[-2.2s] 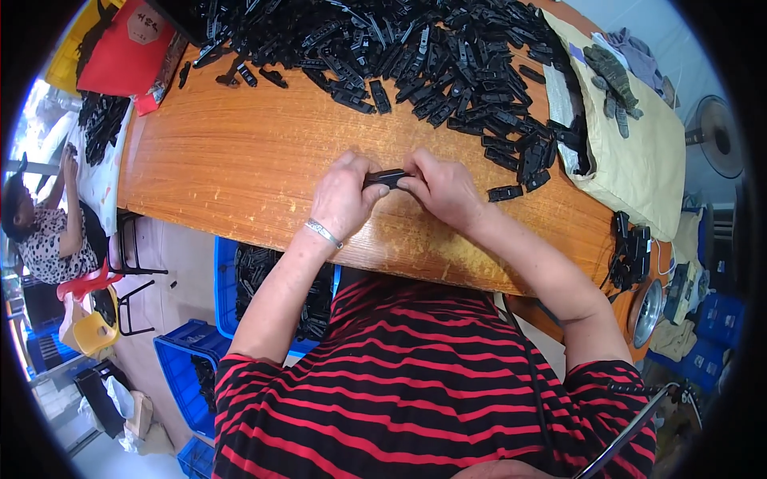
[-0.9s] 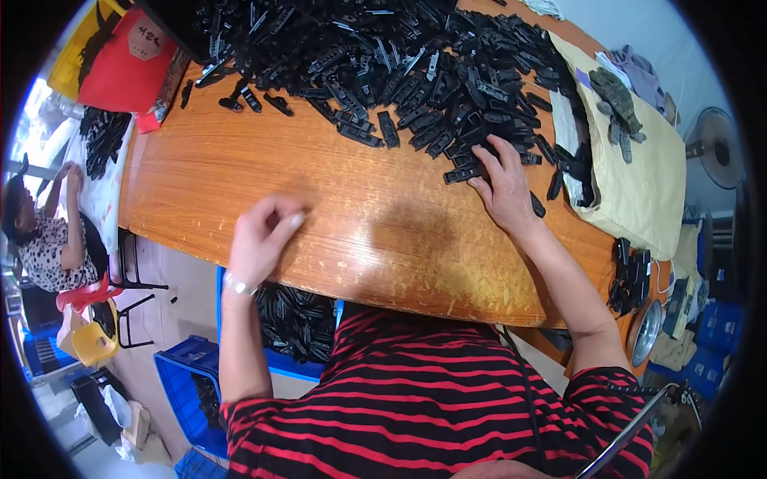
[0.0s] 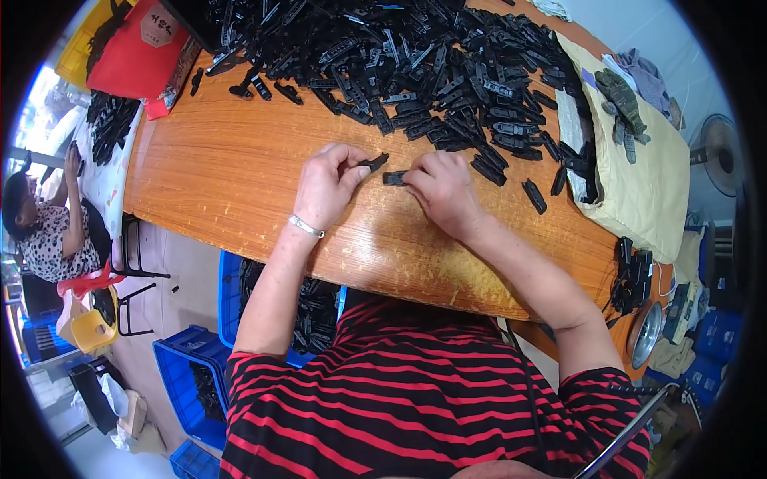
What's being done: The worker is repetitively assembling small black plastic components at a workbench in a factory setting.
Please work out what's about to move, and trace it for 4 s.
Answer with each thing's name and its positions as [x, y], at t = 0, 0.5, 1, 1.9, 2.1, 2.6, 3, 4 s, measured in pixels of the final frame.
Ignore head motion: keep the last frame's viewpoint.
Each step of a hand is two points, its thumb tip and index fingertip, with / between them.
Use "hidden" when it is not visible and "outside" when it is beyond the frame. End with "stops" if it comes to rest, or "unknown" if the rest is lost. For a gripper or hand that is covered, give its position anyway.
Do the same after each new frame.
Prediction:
black plastic clip base: [401, 178] [386, 184] [386, 183] [384, 185] [383, 183] hidden hidden hidden
black plastic clip lever: [372, 164] [386, 176] [386, 174] [384, 178] [383, 177] hidden hidden hidden
black plastic clip base: hidden hidden hidden hidden hidden [453, 143] [418, 171] [387, 181]
left hand: [362, 168]/[363, 158] [374, 165]/[377, 164] [367, 165]/[362, 162] [365, 172]/[358, 175] [368, 172]/[358, 172] [277, 236]/[274, 235] [351, 121]/[356, 110] [374, 168]/[367, 171]
right hand: [414, 184]/[413, 178] [398, 174]/[396, 162] [398, 168]/[405, 173] [388, 183]/[406, 181] [392, 179]/[412, 172] [454, 150]/[461, 148] [425, 176]/[426, 172] [399, 166]/[402, 173]

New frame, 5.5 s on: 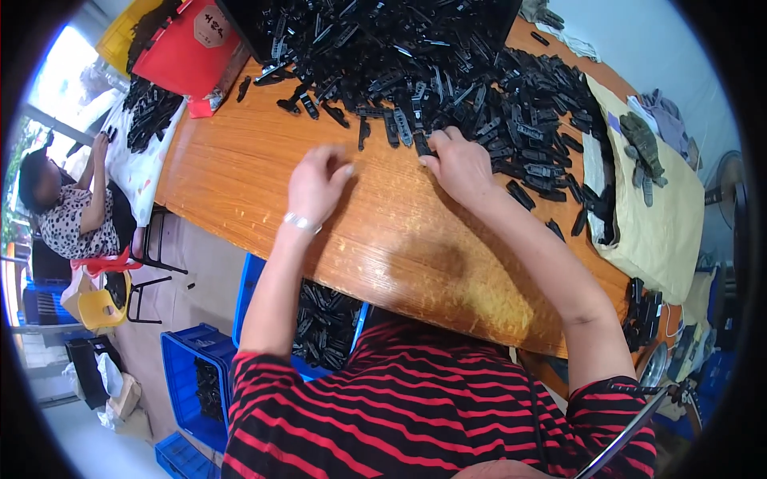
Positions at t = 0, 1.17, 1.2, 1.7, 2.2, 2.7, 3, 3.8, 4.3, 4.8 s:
black plastic clip base: [423, 146] [407, 196] [407, 196] [411, 196] [409, 199] [412, 202] [417, 205] [408, 206] [413, 218] [408, 235]
black plastic clip lever: [363, 132] [403, 176] [404, 179] [411, 188] [409, 191] [411, 197] [415, 199] [407, 201] [413, 213] [408, 229]
left hand: [345, 167]/[338, 157] [383, 166]/[371, 155] [384, 167]/[373, 156] [395, 179]/[391, 179] [391, 185]/[386, 186] [392, 188]/[386, 190] [398, 191]/[393, 192] [393, 197]/[387, 195] [405, 227]/[399, 210] [404, 241]/[396, 223]
right hand: [425, 158]/[437, 149] [421, 183]/[420, 188] [423, 183]/[421, 189] [425, 182]/[428, 185] [421, 186]/[429, 191] [421, 192]/[433, 194] [429, 194]/[436, 194] [421, 202]/[432, 200] [430, 218]/[439, 202] [420, 240]/[419, 222]

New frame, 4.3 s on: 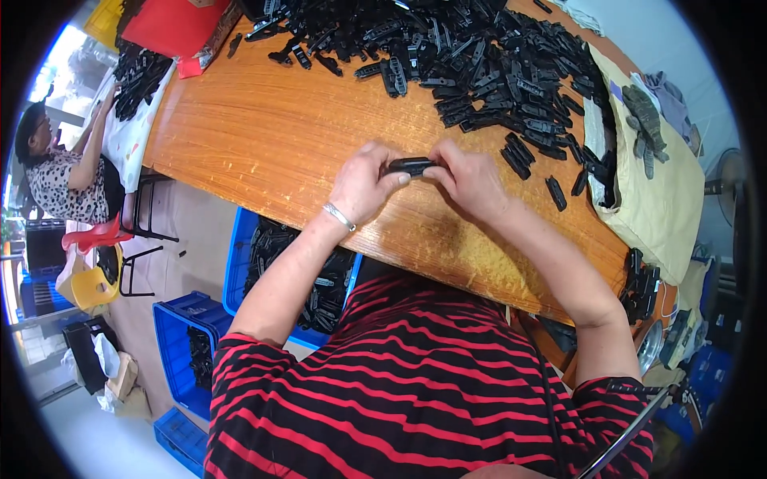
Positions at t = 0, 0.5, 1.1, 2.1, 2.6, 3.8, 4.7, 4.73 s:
black plastic clip base: [410, 169] [404, 183] [298, 216] hidden hidden hidden hidden hidden
black plastic clip lever: [410, 163] [405, 176] [300, 209] hidden hidden hidden hidden hidden
black plastic clip base: hidden hidden hidden [431, 137] [411, 162] [410, 161] [374, 209] [360, 222]
black plastic clip lever: hidden hidden hidden [388, 109] [398, 144] [410, 155] [375, 203] [360, 216]
left hand: [401, 179]/[395, 162] [400, 191]/[392, 171] [301, 227]/[298, 204] [376, 111]/[375, 101] [395, 138]/[394, 136] [398, 153]/[386, 151] [368, 221]/[368, 202] [355, 232]/[358, 212]
right hand: [427, 170]/[436, 154] [417, 190]/[416, 171] [420, 190]/[423, 171] [431, 150]/[436, 135] [424, 138]/[423, 125] [421, 155]/[436, 158] [403, 209]/[402, 195] [403, 212]/[402, 199]

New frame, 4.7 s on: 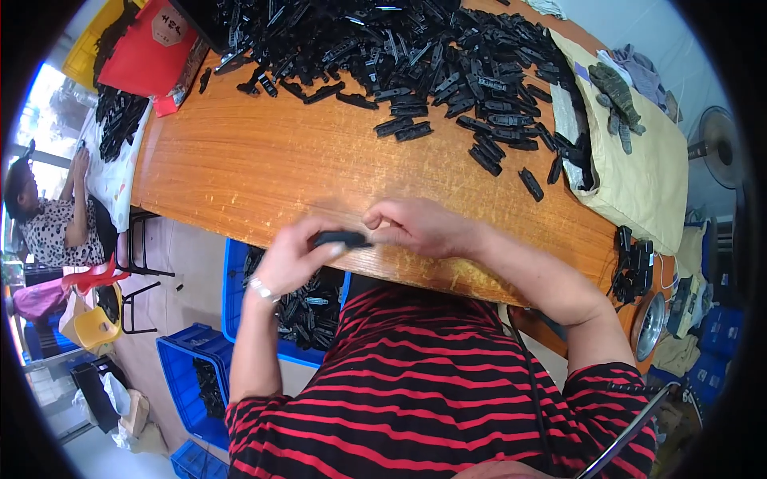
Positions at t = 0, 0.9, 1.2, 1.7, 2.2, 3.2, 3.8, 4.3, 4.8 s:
black plastic clip base: [413, 132] [363, 165] [369, 166] [370, 164] [377, 163] [373, 161] [372, 160] [373, 160] [375, 176]
black plastic clip lever: [325, 92] [328, 99] [357, 125] [368, 156] [374, 156] [371, 155] [370, 154] [371, 155] [374, 171]
black plastic clip lever: [357, 101] [357, 101] [367, 131] [358, 132] stops
left hand: [335, 251]/[336, 232] [326, 107]/[321, 97] [356, 130]/[351, 127] [356, 147]/[353, 144] [362, 150]/[355, 151] [361, 145]/[353, 149] [359, 148]/[353, 152] [359, 150]/[348, 152] [371, 184]/[364, 170]
right hand: [378, 228]/[376, 215] [376, 169]/[376, 161] [380, 150]/[378, 129] [382, 151]/[384, 155] [384, 153]/[393, 157] [385, 151]/[402, 159] [380, 146]/[396, 154] [380, 154]/[397, 159] [392, 176]/[398, 160]

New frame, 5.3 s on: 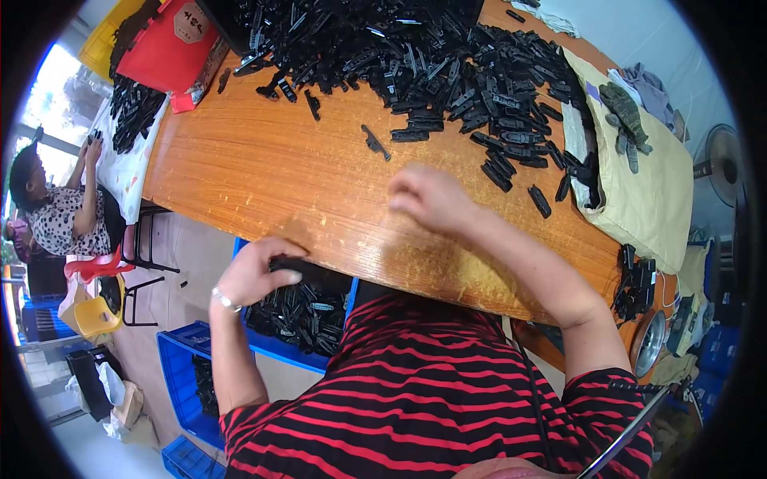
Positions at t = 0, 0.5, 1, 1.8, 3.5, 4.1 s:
black plastic clip lever: [376, 143] [380, 150] [390, 154] [402, 163] hidden hidden
black plastic clip base: [410, 135] [403, 154] [403, 169] [404, 170] hidden hidden
black plastic clip base: hidden [420, 132] [421, 131] [424, 130] [422, 129] [400, 165]
left hand: [300, 274]/[302, 252] [368, 148]/[376, 133] [386, 161]/[380, 143] [397, 154]/[385, 154] [255, 265]/[248, 249] [323, 105]/[311, 92]
right hand: [391, 212]/[393, 197] [416, 163]/[418, 156] [401, 144]/[405, 142] [409, 157]/[420, 162] [425, 149]/[429, 135] [409, 162]/[411, 158]

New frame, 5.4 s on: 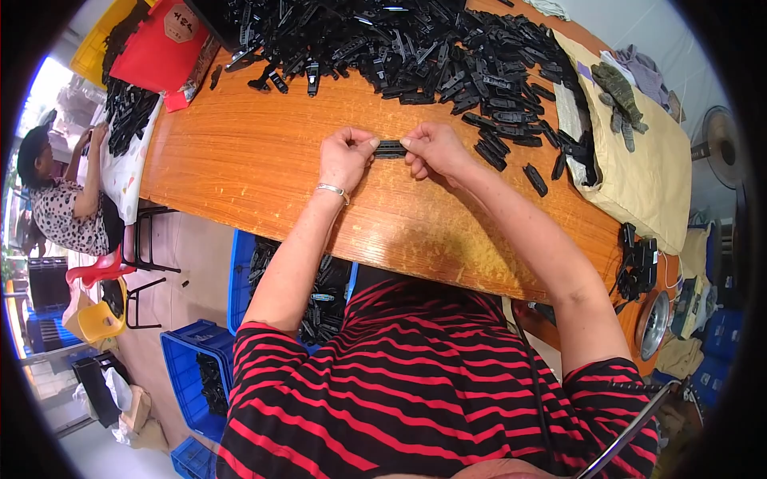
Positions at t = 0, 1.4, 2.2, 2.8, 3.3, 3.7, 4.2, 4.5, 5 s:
black plastic clip base: [389, 153] [388, 156] [391, 156] [392, 156] [391, 162] [365, 202] hidden hidden hidden
black plastic clip lever: [389, 145] [387, 148] [389, 148] [391, 148] [390, 156] [365, 195] hidden hidden hidden
black plastic clip base: hidden hidden hidden hidden hidden hidden [414, 104] [396, 110] [397, 137]
bunch of black plastic clip parts: hidden hidden hidden hidden hidden hidden hidden [358, 55] [363, 103]
left hand: [376, 140]/[371, 140] [377, 145]/[373, 142] [378, 143]/[375, 142] [380, 147]/[372, 146] [385, 163]/[376, 158] [362, 209]/[357, 194] [320, 135]/[309, 110] [384, 74]/[379, 49] [370, 126]/[376, 103]
right hand: [401, 139]/[405, 144] [398, 144]/[407, 147] [400, 144]/[408, 150] [400, 145]/[411, 150] [408, 154]/[412, 152] [379, 205]/[382, 194] [421, 108]/[416, 90] [413, 119]/[407, 100] [415, 144]/[411, 126]

